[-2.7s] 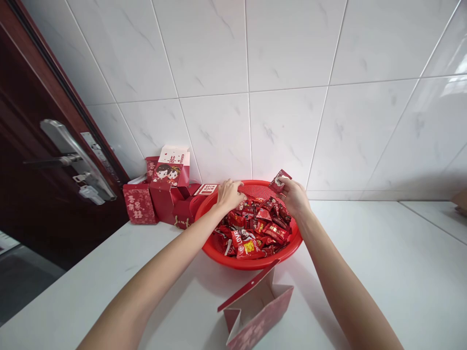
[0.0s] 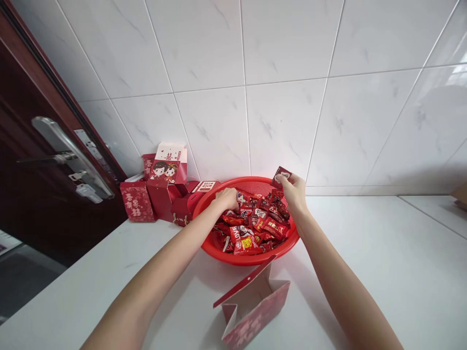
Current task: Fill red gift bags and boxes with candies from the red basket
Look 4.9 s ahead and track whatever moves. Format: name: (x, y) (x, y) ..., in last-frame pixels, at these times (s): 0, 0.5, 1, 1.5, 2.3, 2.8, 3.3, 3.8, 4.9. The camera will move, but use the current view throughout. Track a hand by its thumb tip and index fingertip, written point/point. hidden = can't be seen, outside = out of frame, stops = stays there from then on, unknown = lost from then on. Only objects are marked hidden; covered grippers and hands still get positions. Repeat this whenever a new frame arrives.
handful of red wrapped candies: (281, 177) (278, 177) (277, 178) (277, 178) (276, 177) (275, 177) (276, 177) (293, 165) (276, 177)
left hand: (236, 211)/(237, 206) (250, 216)/(245, 212) (246, 193)/(245, 195) (244, 186)/(241, 193) (244, 230)/(244, 224) (252, 219)/(253, 214) (254, 207)/(259, 202) (256, 208)/(252, 212) (258, 176)/(258, 172)
right hand: (277, 174)/(276, 178) (275, 175)/(274, 180) (273, 175)/(273, 180) (273, 175)/(273, 180) (273, 171)/(274, 176) (271, 172)/(273, 177) (272, 172)/(274, 177) (290, 159)/(290, 164) (267, 175)/(267, 180)

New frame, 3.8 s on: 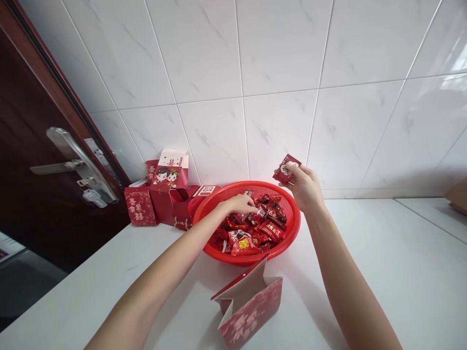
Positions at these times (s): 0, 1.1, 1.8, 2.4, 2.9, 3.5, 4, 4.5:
handful of red wrapped candies: (287, 170) (272, 181) (274, 180) (271, 184) (268, 180) (275, 181) stops
left hand: (254, 212)/(251, 216) (255, 180)/(255, 177) (255, 175)/(252, 184) (266, 186)/(263, 186) (267, 194)/(262, 191) (250, 206)/(253, 202) (266, 241)/(267, 225) (256, 196)/(258, 197)
right hand: (284, 164)/(284, 168) (263, 179)/(264, 184) (268, 174)/(269, 178) (264, 178)/(265, 178) (263, 178)/(265, 178) (269, 176)/(271, 178) stops

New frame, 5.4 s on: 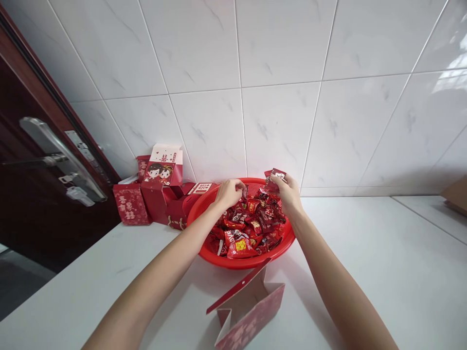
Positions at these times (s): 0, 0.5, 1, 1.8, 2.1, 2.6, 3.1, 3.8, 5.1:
left hand: (239, 192)/(247, 190) (246, 235)/(253, 226) (256, 238)/(261, 229) (260, 233)/(258, 233) (263, 202)/(259, 201) (253, 193)/(255, 191) (258, 188)/(258, 183) (260, 182)/(257, 178) (260, 182)/(258, 179)

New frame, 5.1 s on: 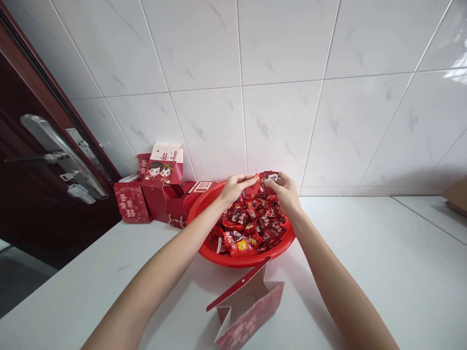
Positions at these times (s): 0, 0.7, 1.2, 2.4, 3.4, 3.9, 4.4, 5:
left hand: (260, 181)/(258, 178) (244, 191)/(248, 199) (247, 221)/(257, 213) (265, 193)/(266, 186) (259, 182)/(256, 180) (256, 176)/(253, 184) (246, 215)/(245, 209) (246, 204)/(243, 207)

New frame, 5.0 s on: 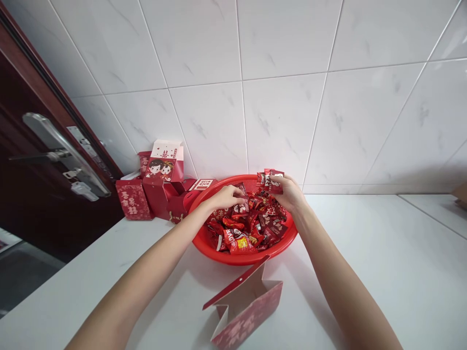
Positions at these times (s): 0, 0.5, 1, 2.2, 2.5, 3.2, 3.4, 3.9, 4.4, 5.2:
red floral paper gift bag: (245, 306) (245, 306) (245, 306) (245, 306) (253, 311) (256, 321) (254, 323) (249, 321) (248, 314) (246, 312)
handful of red wrapped candies: (271, 180) (270, 181) (270, 181) (258, 222) (283, 232) (240, 313) (240, 306) (237, 325) hidden hidden
left hand: (247, 202)/(244, 205) (241, 190)/(241, 191) (228, 208)/(227, 210) (227, 218)/(231, 207) (235, 323)/(238, 349) (234, 337)/(246, 301) (228, 343)/(249, 299) (221, 334)/(252, 295) (217, 307)/(245, 283) (213, 297)/(250, 272)
right hand: (266, 177)/(273, 175) (267, 177)/(273, 176) (265, 177)/(272, 176) (243, 215)/(258, 202) (269, 229)/(284, 211) (245, 304)/(220, 319) (261, 303)/(244, 324) (244, 305)/(246, 335) (239, 287)/(241, 313) (237, 296)/(234, 328)

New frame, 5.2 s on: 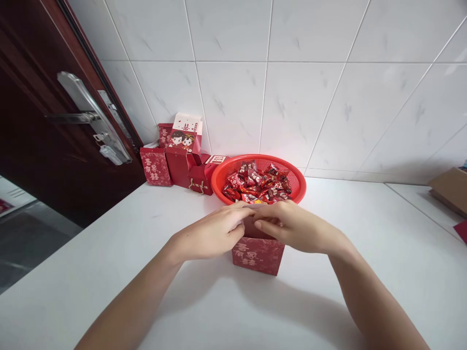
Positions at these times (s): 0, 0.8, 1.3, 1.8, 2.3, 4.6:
red floral paper gift bag: (258, 248) (264, 238) (268, 246) (267, 245) (266, 245) hidden
left hand: (244, 225)/(268, 215) (250, 220)/(267, 190) (257, 218)/(264, 206) (255, 219)/(254, 219) (260, 217)/(260, 217) (192, 173)/(194, 166)
right hand: (262, 224)/(260, 241) (284, 220)/(282, 199) (290, 220)/(290, 211) (290, 226)/(286, 221) (289, 222)/(286, 217) unknown

